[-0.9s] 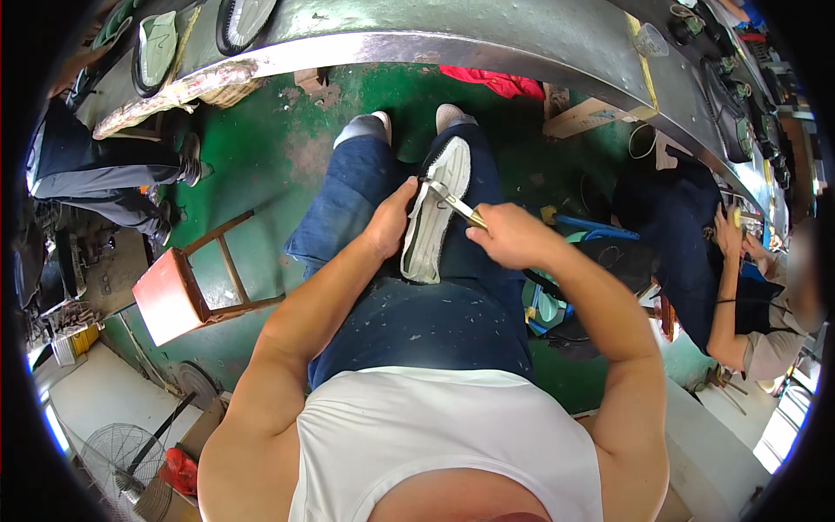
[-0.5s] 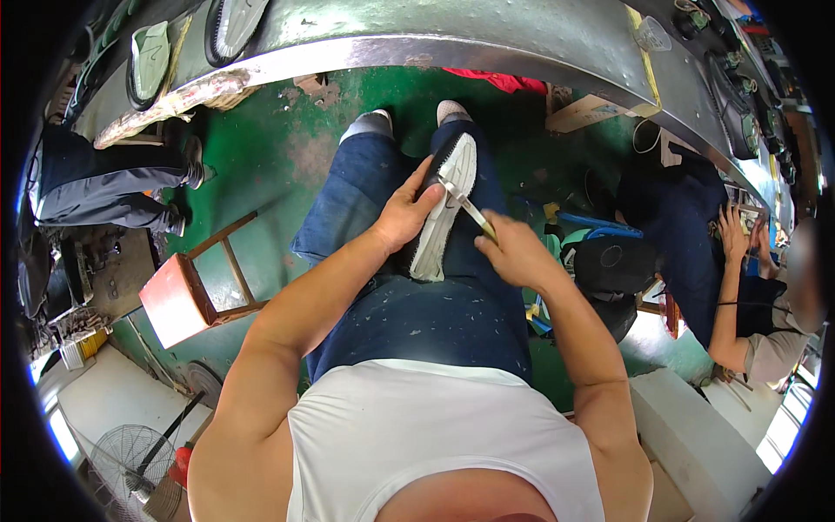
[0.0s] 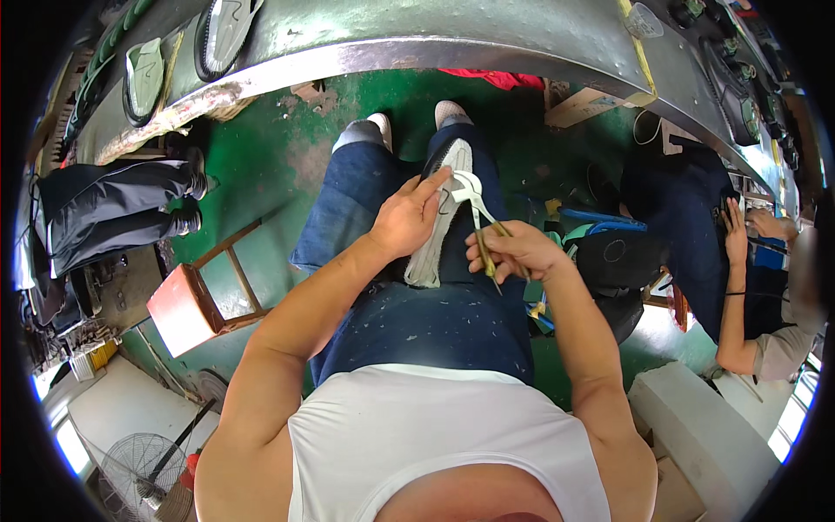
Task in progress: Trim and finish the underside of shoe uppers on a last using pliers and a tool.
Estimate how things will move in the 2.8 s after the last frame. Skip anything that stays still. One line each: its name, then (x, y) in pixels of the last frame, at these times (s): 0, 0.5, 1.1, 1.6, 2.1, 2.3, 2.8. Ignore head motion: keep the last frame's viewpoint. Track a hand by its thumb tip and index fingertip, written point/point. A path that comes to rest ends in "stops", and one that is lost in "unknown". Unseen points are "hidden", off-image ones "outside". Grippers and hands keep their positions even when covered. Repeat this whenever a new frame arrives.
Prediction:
black shoe upper on a last with white underside: (437, 219) (439, 214) (439, 212) (435, 212) (447, 217) (447, 208) (422, 195)
metal lasting pliers: (481, 219) (465, 187) (455, 250) (448, 248) (486, 262) (468, 247) (494, 210)
left hand: (435, 199)/(445, 167) (436, 196)/(415, 163) (444, 198)/(441, 184) (439, 200)/(437, 187) (438, 245)/(418, 198) (436, 247)/(410, 193) (426, 159)/(429, 155)
right hand: (480, 231)/(470, 241) (471, 193)/(478, 209) (475, 268)/(479, 247) (460, 264)/(465, 251) (492, 288)/(500, 281) (471, 255)/(482, 251) (490, 209)/(478, 219)

